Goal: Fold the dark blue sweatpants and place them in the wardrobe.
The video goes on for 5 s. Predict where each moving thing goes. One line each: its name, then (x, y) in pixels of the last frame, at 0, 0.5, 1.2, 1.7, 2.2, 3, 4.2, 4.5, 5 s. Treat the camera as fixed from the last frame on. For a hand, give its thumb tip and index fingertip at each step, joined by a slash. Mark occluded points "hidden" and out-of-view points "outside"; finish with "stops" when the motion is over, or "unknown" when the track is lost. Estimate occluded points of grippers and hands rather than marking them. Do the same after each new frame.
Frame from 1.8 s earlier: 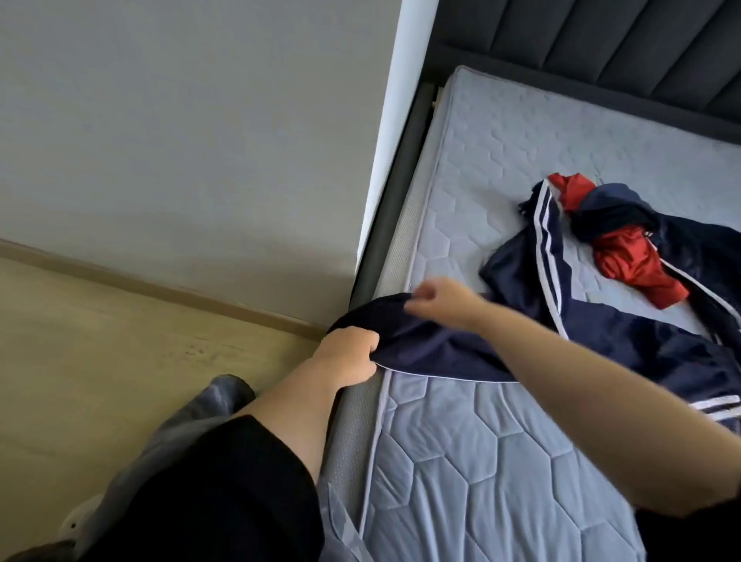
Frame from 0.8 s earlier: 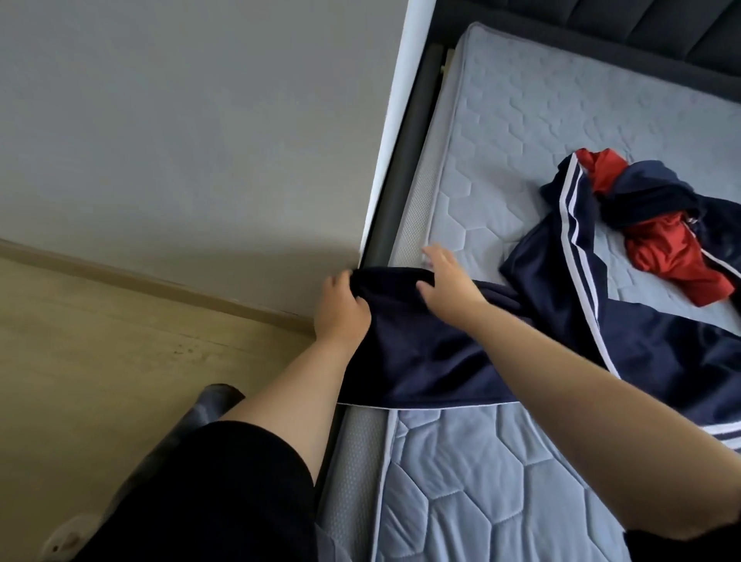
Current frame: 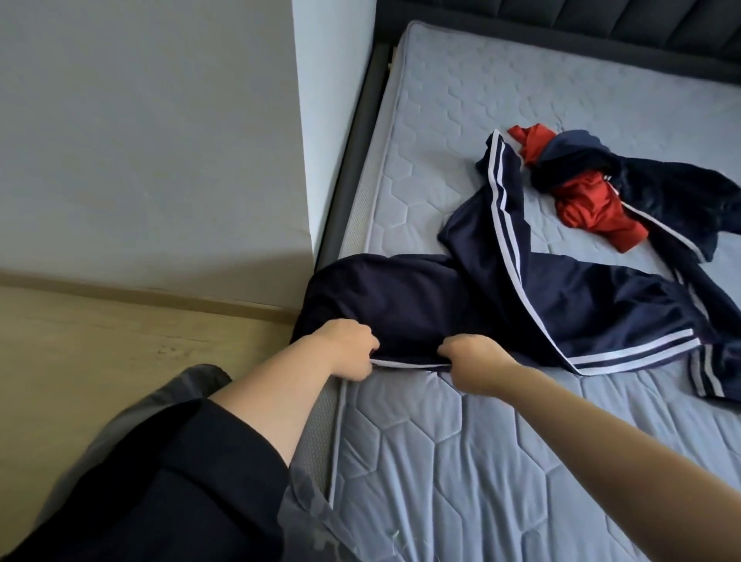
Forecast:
dark blue sweatpants with white stripes: (492, 313) (480, 317) (492, 304) (474, 302) (462, 302) (442, 302) (461, 308) stops
left hand: (366, 361)/(365, 361) (383, 352)/(384, 311) (313, 289)/(330, 293) (244, 251)/(279, 262) (279, 303)/(292, 309) (281, 273)/(295, 277) (319, 348)/(329, 350) (324, 381)/(329, 377) (287, 355)/(296, 350)
right hand: (451, 364)/(447, 365) (501, 268)/(520, 248) (426, 281)/(421, 285) (340, 325)/(309, 315) (361, 316)/(360, 294) (351, 309)/(359, 296) (391, 357)/(379, 350) (381, 378)/(383, 370) (424, 379)/(409, 373)

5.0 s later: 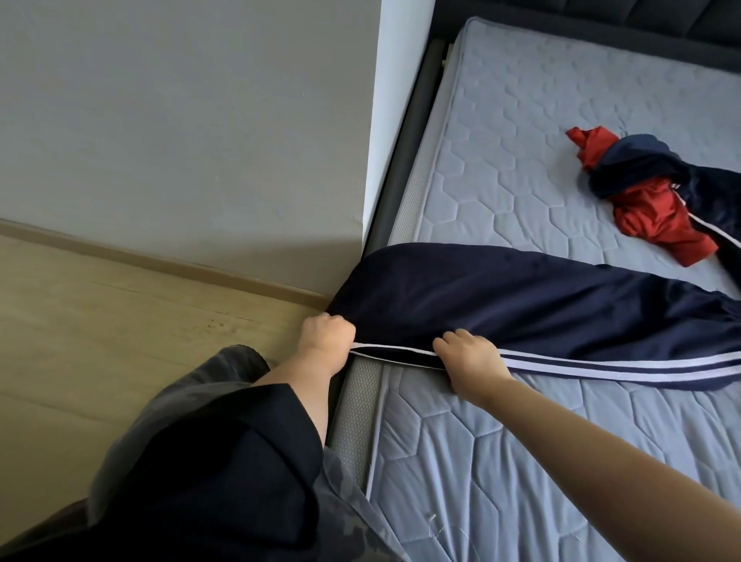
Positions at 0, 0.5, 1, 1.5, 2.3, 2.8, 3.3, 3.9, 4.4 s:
dark blue sweatpants with white stripes: (515, 307) (514, 311) (522, 312) (525, 318) (493, 307) (487, 303) (490, 291) (543, 299) (504, 299)
left hand: (335, 337)/(342, 335) (344, 346)/(350, 349) (479, 381)/(499, 331) (463, 366)/(519, 349) (465, 268)/(489, 288) (475, 311)/(451, 282) (502, 323)/(494, 302) (635, 357)/(649, 316) (478, 274)/(493, 298)
right hand: (467, 374)/(453, 366) (420, 347)/(421, 354) (550, 391)/(546, 354) (691, 409)/(693, 397) (563, 372)/(549, 344) (576, 387)/(562, 353) (560, 300)/(563, 317) (737, 268)/(738, 262) (561, 266)/(566, 277)

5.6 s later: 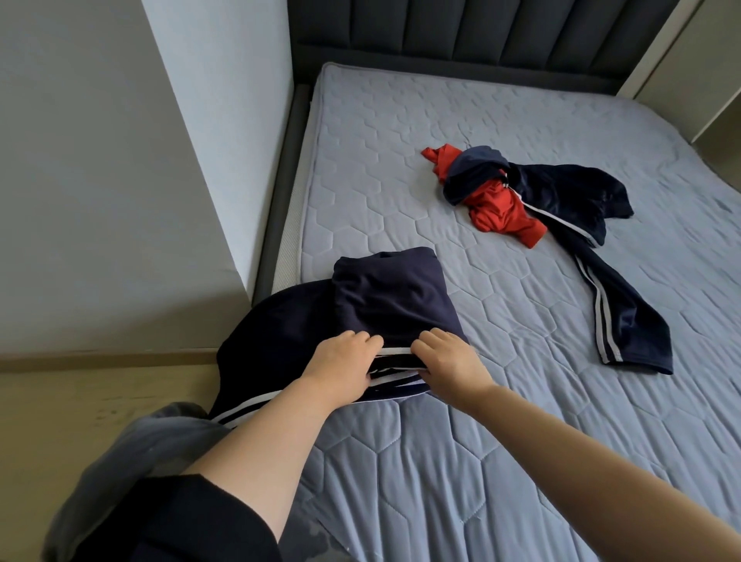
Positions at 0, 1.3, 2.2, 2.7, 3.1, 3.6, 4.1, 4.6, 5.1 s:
dark blue sweatpants with white stripes: (365, 315) (360, 324) (360, 326) (360, 325) (355, 327) (358, 326) (351, 327) (374, 327) (393, 300)
left hand: (374, 365)/(376, 348) (361, 376)/(378, 373) (354, 392)/(340, 383) (353, 384)/(343, 379) (355, 366)/(344, 377) (360, 381)/(359, 342) (354, 353)/(347, 350) (366, 334)/(360, 318) (411, 330)/(402, 307)
right hand: (433, 377)/(424, 364) (473, 368)/(485, 377) (474, 380)/(471, 375) (474, 378)/(469, 381) (477, 363)/(459, 352) (396, 327)/(395, 327) (373, 317)/(372, 315) (426, 286)/(438, 307) (456, 270)/(479, 272)

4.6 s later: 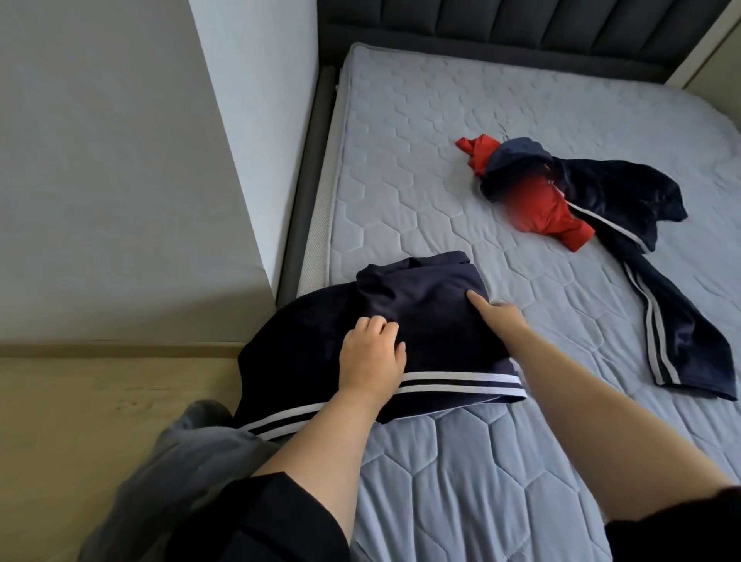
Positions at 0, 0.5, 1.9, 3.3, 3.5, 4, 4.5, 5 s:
dark blue sweatpants with white stripes: (408, 334) (431, 307) (374, 317) (373, 322) (381, 338) (383, 339) (380, 316) (298, 255)
left hand: (402, 343)/(395, 325) (451, 341)/(440, 314) (336, 339)/(325, 283) (396, 361)/(379, 318) (395, 370)/(379, 321) (393, 374)/(380, 325) (372, 311)/(365, 289) (283, 306)/(231, 198)
right hand: (466, 292)/(476, 314) (504, 278)/(530, 281) (370, 346)/(376, 310) (399, 329)/(405, 299) (411, 319)/(430, 297) (414, 345)/(414, 357) (403, 310)/(396, 315) (292, 197)/(283, 223)

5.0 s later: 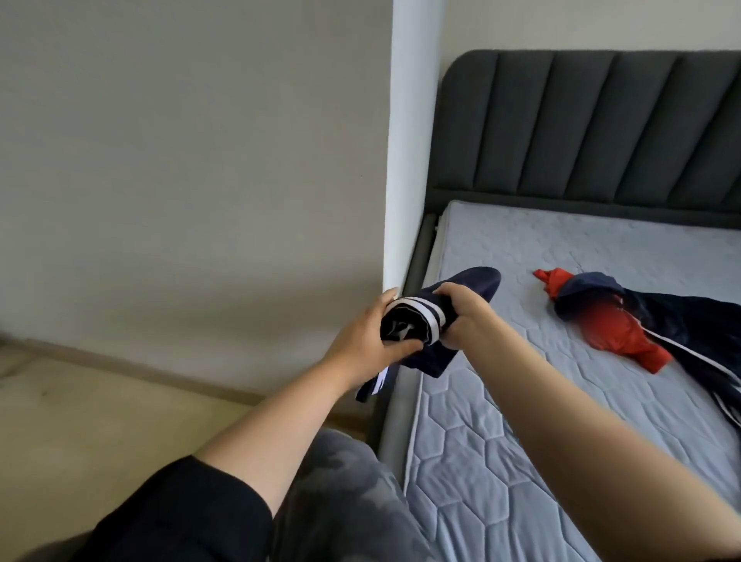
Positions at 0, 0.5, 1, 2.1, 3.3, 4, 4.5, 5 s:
dark blue sweatpants with white stripes: (426, 322) (270, 327) (234, 381) (199, 349) outside hidden hidden hidden
left hand: (420, 342)/(398, 293) (247, 286)/(250, 264) (223, 299)/(238, 286) (143, 307)/(139, 306) outside unknown
right hand: (426, 295)/(419, 307) (342, 235)/(332, 252) (281, 275)/(290, 252) (262, 303)/(259, 283) outside unknown

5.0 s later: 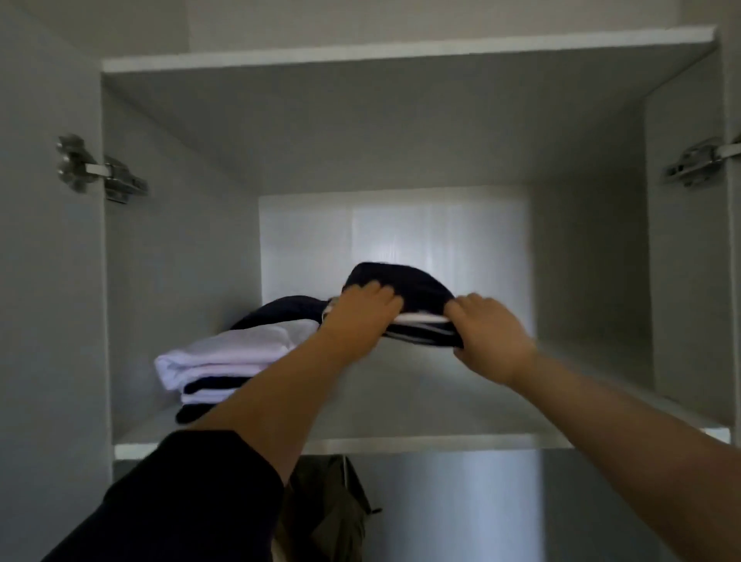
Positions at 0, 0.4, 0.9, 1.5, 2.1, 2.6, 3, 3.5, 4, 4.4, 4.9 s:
dark blue sweatpants with white stripes: (408, 301) (397, 349) (384, 341) (383, 348) (383, 348) (383, 348) hidden hidden hidden hidden hidden
left hand: (372, 321)/(392, 306) (378, 374)/(385, 348) (384, 358)/(373, 337) (439, 371)/(430, 341) unknown
right hand: (463, 350)/(452, 321) (431, 374)/(417, 347) (410, 360)/(423, 336) (474, 376)/(482, 345) unknown

